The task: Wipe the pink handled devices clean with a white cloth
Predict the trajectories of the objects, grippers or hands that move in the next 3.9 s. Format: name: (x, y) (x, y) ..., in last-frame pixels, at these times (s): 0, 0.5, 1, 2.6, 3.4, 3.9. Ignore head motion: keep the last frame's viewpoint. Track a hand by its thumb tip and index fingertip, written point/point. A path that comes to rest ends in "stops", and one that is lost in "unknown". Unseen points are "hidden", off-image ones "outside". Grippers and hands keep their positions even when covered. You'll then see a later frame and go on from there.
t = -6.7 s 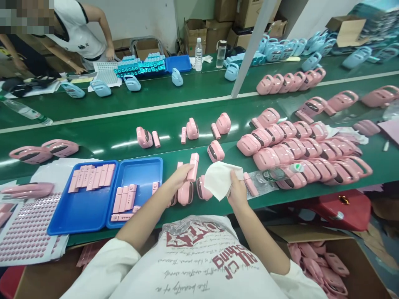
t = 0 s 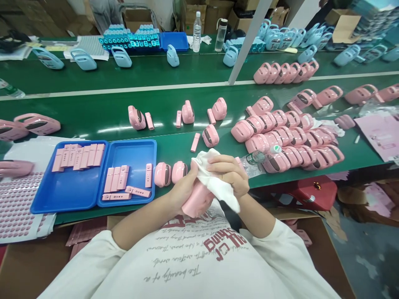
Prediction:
white cloth: (215, 177) (228, 178) (219, 170) hidden hidden (223, 154)
bunch of pink stick-shaped devices: hidden (198, 191) (198, 191) hidden hidden (187, 159)
right hand: (212, 181)/(213, 180) (225, 180)/(215, 175) (224, 173)/(216, 177) unknown

